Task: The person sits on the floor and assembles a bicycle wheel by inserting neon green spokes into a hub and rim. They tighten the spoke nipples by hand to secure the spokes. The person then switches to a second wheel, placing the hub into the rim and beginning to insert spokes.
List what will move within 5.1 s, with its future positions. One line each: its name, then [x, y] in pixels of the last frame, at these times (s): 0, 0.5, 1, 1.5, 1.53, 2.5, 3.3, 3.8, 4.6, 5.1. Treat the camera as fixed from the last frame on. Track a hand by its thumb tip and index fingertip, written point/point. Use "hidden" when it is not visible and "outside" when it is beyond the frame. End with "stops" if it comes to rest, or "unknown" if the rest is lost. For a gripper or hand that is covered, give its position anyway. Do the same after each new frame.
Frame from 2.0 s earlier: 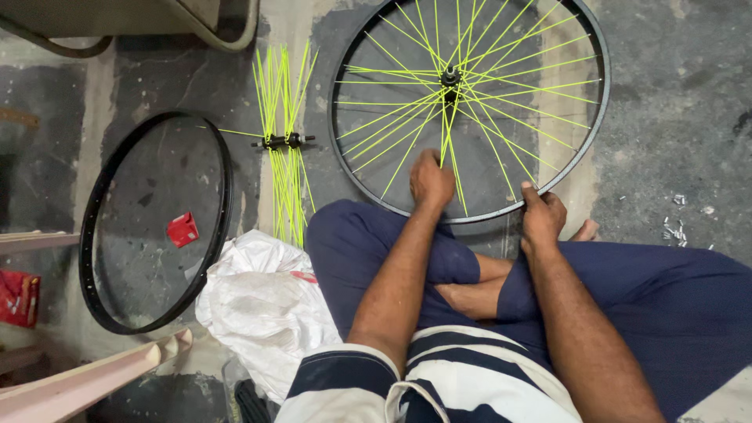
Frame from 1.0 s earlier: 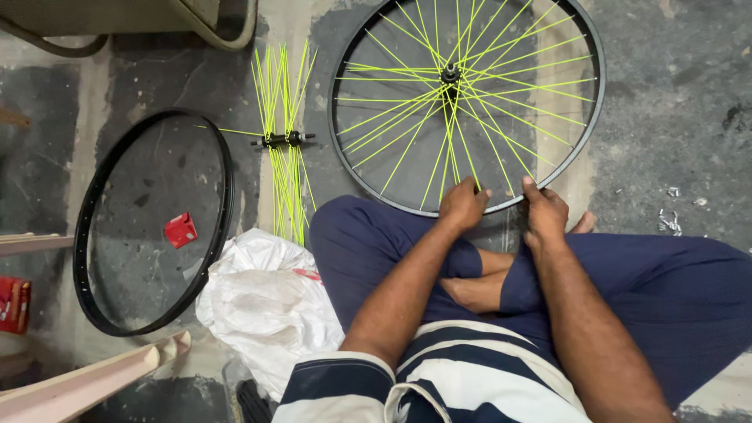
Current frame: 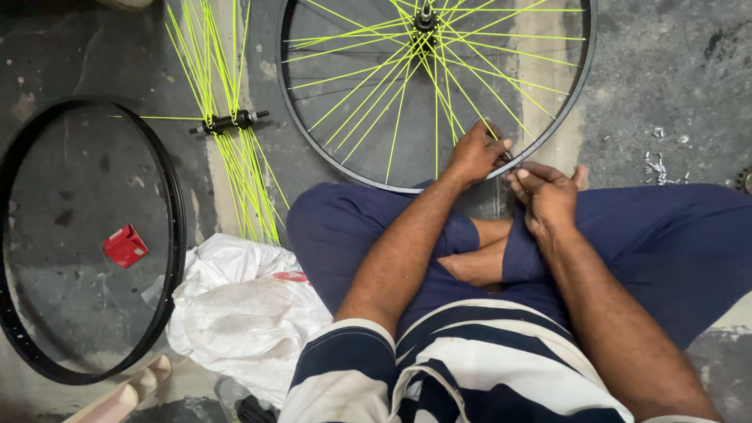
left hand: [509, 142]/[498, 136] [509, 143]/[498, 139] [510, 144]/[499, 139] [511, 143]/[500, 140] [511, 143]/[499, 140] [513, 167]/[517, 159] [514, 163]/[524, 153] [517, 163]/[527, 152] [510, 159]/[527, 151] [508, 166]/[528, 151]

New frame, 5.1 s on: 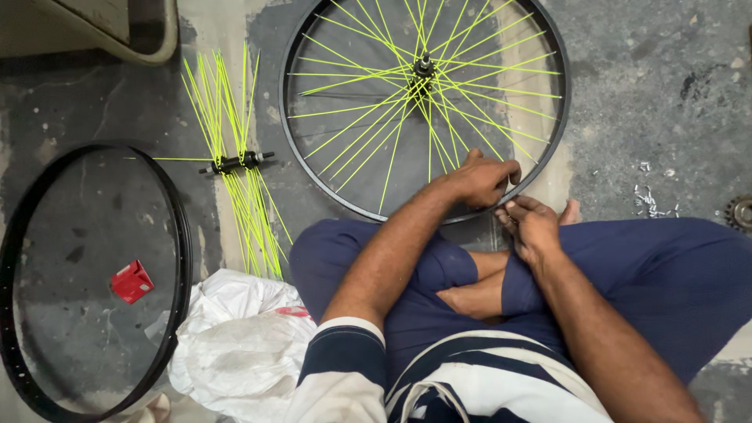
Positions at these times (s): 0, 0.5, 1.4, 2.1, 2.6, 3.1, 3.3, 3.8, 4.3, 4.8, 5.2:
handful of silver spoke nipples: hidden hidden hidden hidden hidden [514, 199] [514, 198] [501, 211] hidden hidden hidden
left hand: [495, 195]/[513, 181] [499, 184]/[506, 171] [491, 180]/[485, 173] [495, 176]/[485, 169] [496, 182]/[488, 166] [501, 180]/[488, 162] [499, 180]/[483, 165] [491, 173]/[493, 168] [503, 187]/[501, 181] stops
right hand: [511, 203]/[507, 198] [508, 201]/[506, 198] [501, 199]/[502, 199] [497, 198]/[504, 192] [498, 196]/[507, 190] [495, 198]/[506, 190] [494, 199]/[505, 191] [510, 191]/[503, 192] [496, 201]/[503, 188] stops

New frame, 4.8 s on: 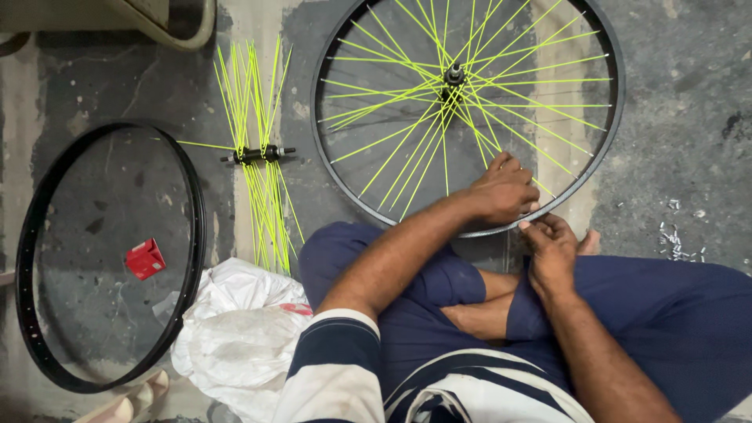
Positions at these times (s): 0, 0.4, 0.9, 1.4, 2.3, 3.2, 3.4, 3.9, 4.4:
left hand: [535, 209]/[531, 203] [534, 211]/[535, 206] [539, 209]/[540, 204] [472, 147]/[474, 136] [450, 182]/[446, 149] [521, 208]/[508, 191] [523, 202]/[513, 189] stops
right hand: [523, 223]/[531, 216] [528, 222]/[538, 213] [530, 224]/[539, 213] [543, 216]/[545, 212] [542, 207]/[544, 205] [547, 230]/[547, 224] [533, 224]/[537, 221] [530, 221]/[535, 214] [529, 219]/[531, 213]

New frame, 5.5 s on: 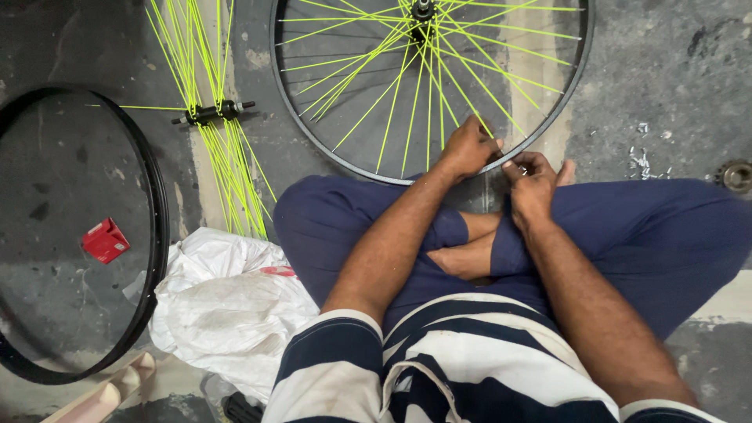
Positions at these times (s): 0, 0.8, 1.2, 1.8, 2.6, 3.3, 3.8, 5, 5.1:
bicycle wheel with neon green spokes: [431, 35] [433, 35] [435, 37] [433, 38] [437, 35] [438, 33] [448, 42] [435, 33] [433, 36]
left hand: [502, 140]/[487, 129] [503, 157]/[516, 143] [505, 155]/[518, 142] [509, 158]/[518, 147] [508, 158]/[524, 142] [480, 112]/[473, 95] [457, 139]/[442, 118] [505, 141]/[495, 135] [506, 139]/[497, 131]
right hand: [506, 164]/[514, 158] [505, 171]/[511, 164] [505, 174]/[513, 164] [504, 173]/[515, 161] [506, 173]/[518, 159] [509, 173]/[514, 160] [512, 174]/[513, 162] [523, 162]/[522, 164] [529, 157]/[523, 159]

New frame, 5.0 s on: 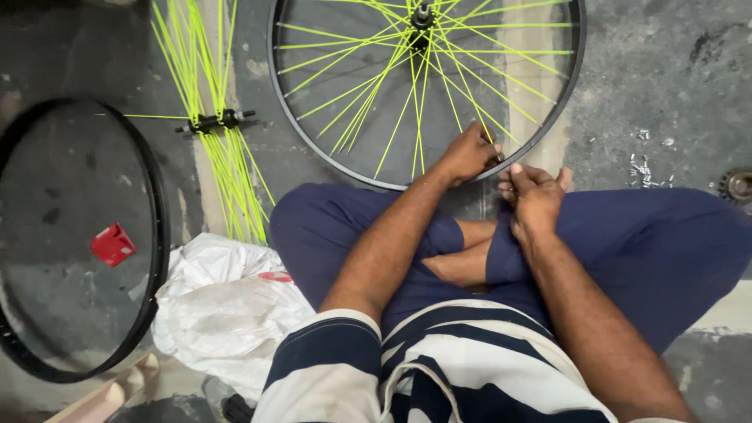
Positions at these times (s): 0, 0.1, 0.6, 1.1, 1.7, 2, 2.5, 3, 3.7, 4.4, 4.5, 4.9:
left hand: [499, 147]/[489, 141] [499, 145]/[491, 137] [500, 144]/[491, 135] [499, 145]/[488, 136] [500, 155]/[488, 135] [501, 155]/[488, 134] [501, 158]/[484, 140] [499, 158]/[484, 139] [499, 169]/[503, 161] [506, 160]/[499, 158] [505, 161]/[496, 160] [502, 165]/[500, 161]
right hand: [516, 167]/[515, 169] [521, 163]/[516, 165] [509, 169]/[513, 164] [503, 168]/[508, 161] [502, 168]/[511, 164] [499, 172]/[512, 163] [503, 172]/[510, 165] [500, 172]/[508, 164] [501, 177]/[509, 169] stops

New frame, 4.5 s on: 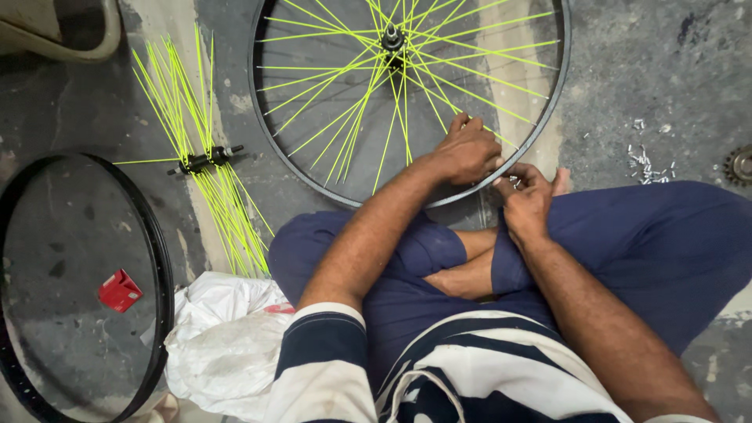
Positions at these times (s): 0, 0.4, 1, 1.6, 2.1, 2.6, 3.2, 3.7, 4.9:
bicycle wheel with neon green spokes: [409, 62] [409, 59] [407, 57] [408, 56] [409, 58] [414, 62] [422, 64] [429, 61] [412, 55]
left hand: [500, 163]/[491, 163] [497, 167]/[495, 163] [498, 162]/[494, 158] [494, 167]/[495, 161] [498, 167]/[497, 162] [413, 99]/[408, 94] [392, 110]/[383, 105] [415, 152]/[414, 134] [488, 140]/[480, 138]
right hand: [496, 181]/[504, 170] [498, 181]/[506, 169] [495, 180]/[505, 168] [497, 180]/[505, 167] [509, 177]/[509, 166] [490, 169]/[494, 178] [507, 154]/[511, 153] [502, 155]/[511, 155] [508, 170]/[505, 163]

